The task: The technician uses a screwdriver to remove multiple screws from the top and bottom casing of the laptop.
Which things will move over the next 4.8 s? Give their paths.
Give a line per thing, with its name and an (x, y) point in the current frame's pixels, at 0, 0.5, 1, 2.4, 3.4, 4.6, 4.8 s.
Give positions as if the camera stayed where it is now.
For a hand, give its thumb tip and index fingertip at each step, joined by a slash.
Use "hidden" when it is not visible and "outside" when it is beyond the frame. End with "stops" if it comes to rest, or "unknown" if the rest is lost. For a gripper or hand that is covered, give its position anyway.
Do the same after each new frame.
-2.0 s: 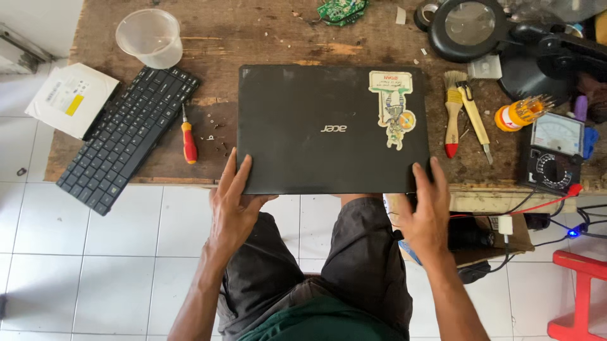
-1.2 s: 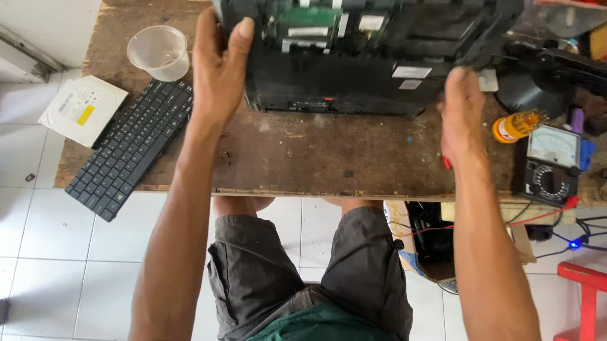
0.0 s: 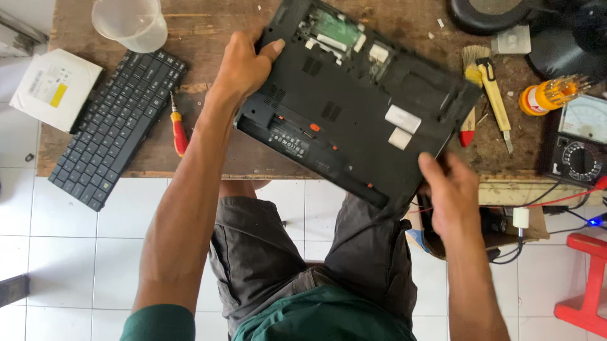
black Acer laptop: (351, 106) (345, 113) (345, 129) (327, 123) (328, 122) (347, 99) (348, 96)
left hand: (279, 41)/(270, 53) (287, 33)/(291, 5) (349, 41)/(340, 31) (279, 165)/(274, 150) (299, 225)/(302, 230) (241, 119)/(238, 120) (277, 145)/(276, 125)
right hand: (422, 158)/(427, 140) (393, 191)/(398, 176) (371, 223)/(374, 227) (311, 242)/(302, 241) (358, 40)/outside (434, 129)/(462, 126) (432, 130)/(462, 126)

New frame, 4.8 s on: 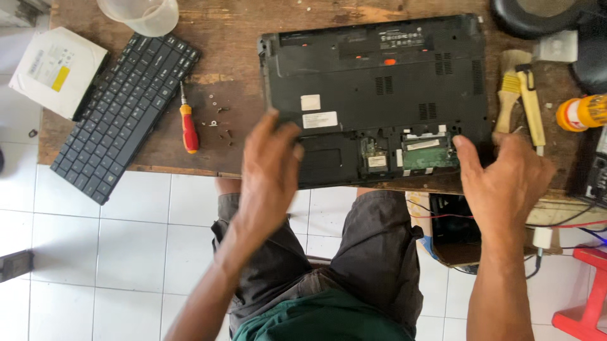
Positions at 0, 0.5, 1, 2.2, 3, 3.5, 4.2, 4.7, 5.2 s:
red and yellow screwdriver: (188, 123) (188, 123) (188, 123) (188, 123) (187, 112) (186, 104) (283, 137) (358, 119) (386, 134)
left hand: (294, 150)/(296, 129) (292, 166)/(293, 146) (192, 131)/(197, 128) (217, 142)/(216, 140) (182, 127)/(183, 132) (172, 127)/(180, 116) (250, 132)/(255, 130) (283, 140)/(284, 136) (317, 141)/(317, 134)
right hand: (461, 141)/(494, 139) (455, 153)/(490, 156) (460, 159)/(488, 158) (458, 169)/(490, 156) (466, 173)/(490, 157) (482, 184)/(500, 169) (327, 157)/(317, 134) (330, 128)/(338, 111) (374, 141)/(394, 113)

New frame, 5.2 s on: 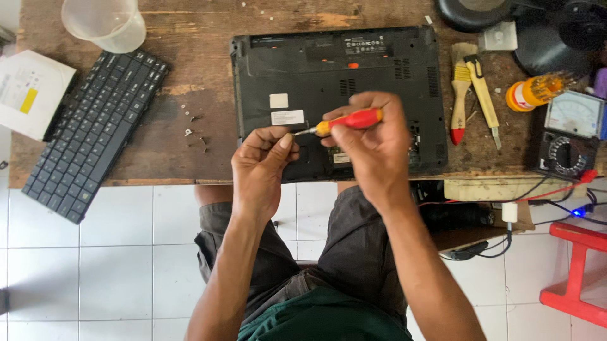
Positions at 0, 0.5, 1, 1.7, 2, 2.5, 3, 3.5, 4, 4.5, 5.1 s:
red and yellow screwdriver: (345, 122) (340, 133) (342, 134) (345, 132) (346, 131) (353, 135) (338, 146) (334, 148) (323, 132) (298, 133) (282, 135)
small metal screw: (293, 134) (295, 138) (298, 136) (296, 133) (297, 131) (294, 137) (291, 142) (292, 142) (285, 137) (272, 139) hidden
left hand: (287, 138)/(287, 132) (287, 137)/(284, 131) (293, 140)/(290, 132) (291, 138)/(292, 130) (296, 141)/(300, 131) (278, 137)/(287, 133) (284, 139)/(286, 126) (285, 139)/(285, 127) (247, 147)/(231, 128) (262, 159)/(237, 135) (260, 159)/(235, 135)
right hand: (335, 130)/(350, 103) (331, 140)/(348, 119) (335, 142)/(351, 125) (339, 136)/(359, 120) (340, 134)/(359, 118) (345, 141)/(366, 124) (328, 152)/(346, 135) (322, 153)/(332, 143) (316, 136)/(319, 120) (291, 140)/(285, 127) (277, 143)/(268, 135)

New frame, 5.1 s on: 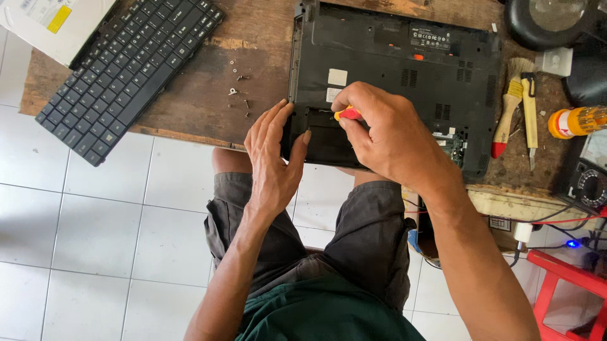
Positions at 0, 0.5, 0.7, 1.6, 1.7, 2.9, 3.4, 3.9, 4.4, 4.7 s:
red and yellow screwdriver: (348, 114) (348, 117) (347, 114) (341, 94) (351, 91) (362, 93) (357, 100) (356, 95) (374, 114) (386, 118)
left hand: (310, 134)/(291, 105) (310, 135)/(292, 106) (310, 135)/(292, 106) (335, 112)/(342, 112) (344, 120)/(341, 108) (342, 118)/(338, 119) (337, 117)/(339, 121) (331, 124)/(328, 114) (334, 121)/(329, 120) (340, 124)/(330, 122)
right hand: (343, 121)/(338, 110) (343, 122)/(339, 114) (342, 117)/(340, 112) (335, 106)/(353, 94) (324, 98)/(374, 98) (329, 95)/(389, 113) (323, 110)/(363, 97) (333, 100)/(370, 97) (364, 116)/(369, 105) (387, 120)/(390, 106)

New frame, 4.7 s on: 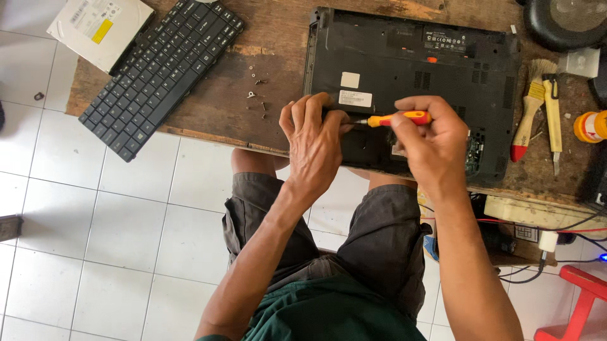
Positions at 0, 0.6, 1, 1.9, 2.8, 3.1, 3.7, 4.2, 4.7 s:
red and yellow screwdriver: (396, 118) (403, 129) (406, 130) (390, 136) (391, 141) (392, 147) (403, 153) (417, 143) (447, 108)
small metal screw: hidden hidden hidden (330, 123) (340, 134) (336, 133) (334, 134) hidden hidden
left hand: (351, 124)/(341, 123) (222, 106)/(221, 107) (246, 107)/(243, 102) (322, 121)/(320, 110) (338, 132)/(336, 118) (331, 130)/(334, 115) (330, 130)/(330, 102) (327, 130)/(325, 103) (330, 128)/(327, 107)
right hand: (397, 120)/(400, 106) (409, 129)/(412, 118) (411, 129)/(414, 119) (396, 143)/(402, 128) (392, 144)/(395, 133) (399, 148)/(400, 138) (408, 156)/(413, 142) (417, 153)/(427, 142) (444, 119)/(455, 110)

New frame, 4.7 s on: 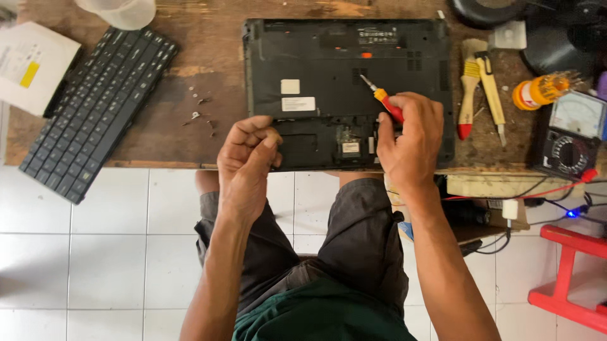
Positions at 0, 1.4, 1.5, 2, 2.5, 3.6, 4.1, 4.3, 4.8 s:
left hand: (272, 139)/(266, 119) (306, 137)/(306, 123) stops
right hand: (385, 112)/(390, 103) (548, 107)/outside (544, 107)/outside (541, 100)/(605, 58) (542, 94)/(602, 60) (536, 88)/(594, 62) (539, 88)/(591, 62) (547, 99)/(594, 59) (535, 96)/(590, 59)

